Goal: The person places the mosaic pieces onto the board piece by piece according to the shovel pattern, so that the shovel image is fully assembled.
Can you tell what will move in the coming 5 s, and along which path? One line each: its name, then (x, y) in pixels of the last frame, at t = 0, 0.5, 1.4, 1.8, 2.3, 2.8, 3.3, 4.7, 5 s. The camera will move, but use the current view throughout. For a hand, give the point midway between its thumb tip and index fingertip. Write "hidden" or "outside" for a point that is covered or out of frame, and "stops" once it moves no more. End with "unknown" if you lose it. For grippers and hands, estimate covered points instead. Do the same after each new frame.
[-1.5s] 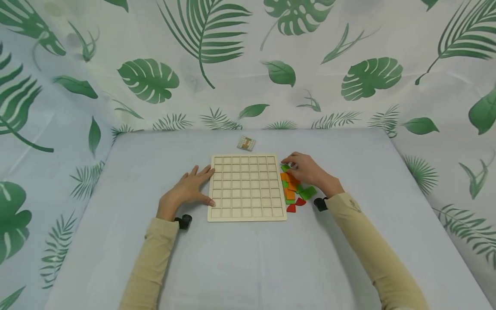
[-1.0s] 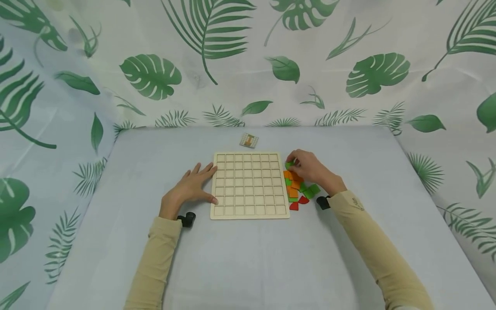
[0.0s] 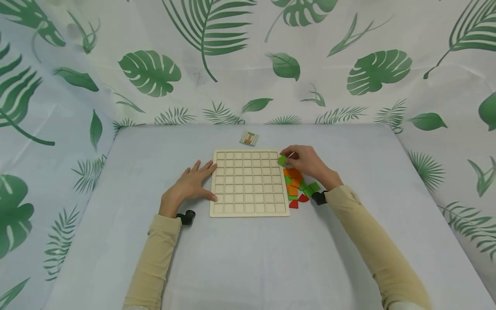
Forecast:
green square tile: (282, 160) (275, 157) (258, 155) stops
right hand: (291, 158) (284, 156) (268, 153) (265, 153) (264, 155) (264, 154) (271, 153) (295, 178) (295, 180)

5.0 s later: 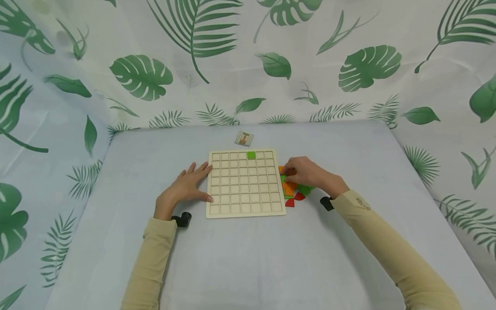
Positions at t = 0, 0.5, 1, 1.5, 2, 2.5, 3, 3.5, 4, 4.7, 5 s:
green square tile: (283, 178) (283, 178) (283, 176) (272, 168) (262, 160) (252, 154) (247, 154) (244, 154) stops
right hand: (291, 179) (291, 178) (289, 174) (281, 164) (271, 157) (261, 153) (255, 152) (251, 152) (250, 154) (250, 155) (252, 151)

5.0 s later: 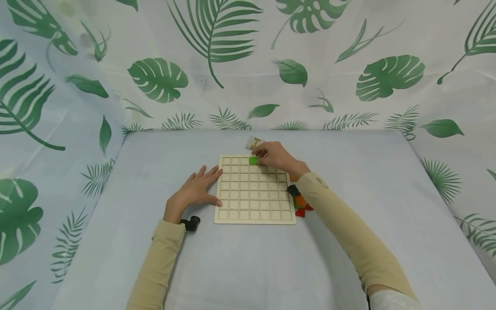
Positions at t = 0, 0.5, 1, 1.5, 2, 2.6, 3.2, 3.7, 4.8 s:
green square tile: (322, 195) (322, 195) (322, 195) (322, 195) (322, 195) (322, 195) (322, 194) (315, 189) (296, 178)
right hand: (263, 157) (274, 159) (287, 167) (299, 174) (311, 183) (327, 194) (326, 195) (322, 187) (305, 175)

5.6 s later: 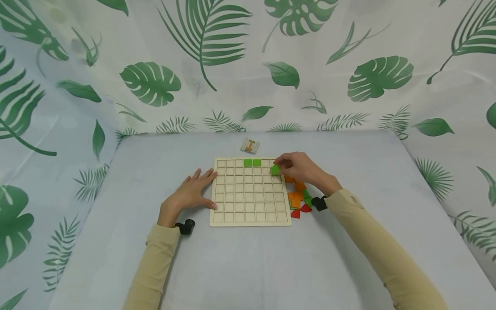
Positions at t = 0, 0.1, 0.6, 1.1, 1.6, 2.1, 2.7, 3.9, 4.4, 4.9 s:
green square tile: (275, 171) (273, 170) (264, 162) (255, 161) (244, 163) (240, 162) stops
right hand: (286, 168) (284, 167) (275, 162) (265, 161) (254, 161) (249, 162) (248, 163) (266, 163) (283, 168) (293, 175)

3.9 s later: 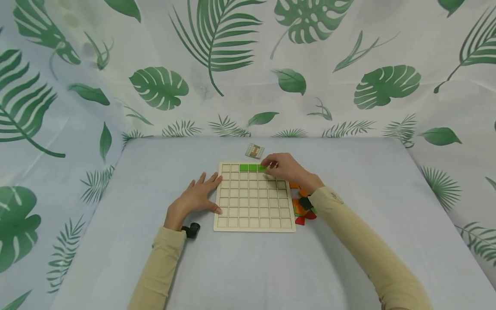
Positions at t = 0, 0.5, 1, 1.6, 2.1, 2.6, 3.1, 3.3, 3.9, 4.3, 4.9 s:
orange square tile: (294, 185) (294, 185) (294, 185) (294, 182) (294, 180) (291, 177) (283, 177) (281, 177) (271, 176) (264, 175) (256, 174)
right hand: (271, 169) (287, 174) (298, 181) (301, 183) (302, 177) (298, 173) (293, 175) (290, 175) (281, 174) (273, 174) (265, 173)

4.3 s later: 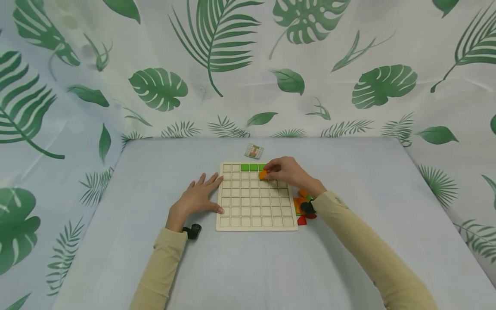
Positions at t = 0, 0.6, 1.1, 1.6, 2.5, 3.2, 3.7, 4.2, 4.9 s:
right hand: (272, 174) (265, 173) (263, 174) (263, 175) (268, 172) (279, 173) (287, 177) (298, 177) (309, 181)

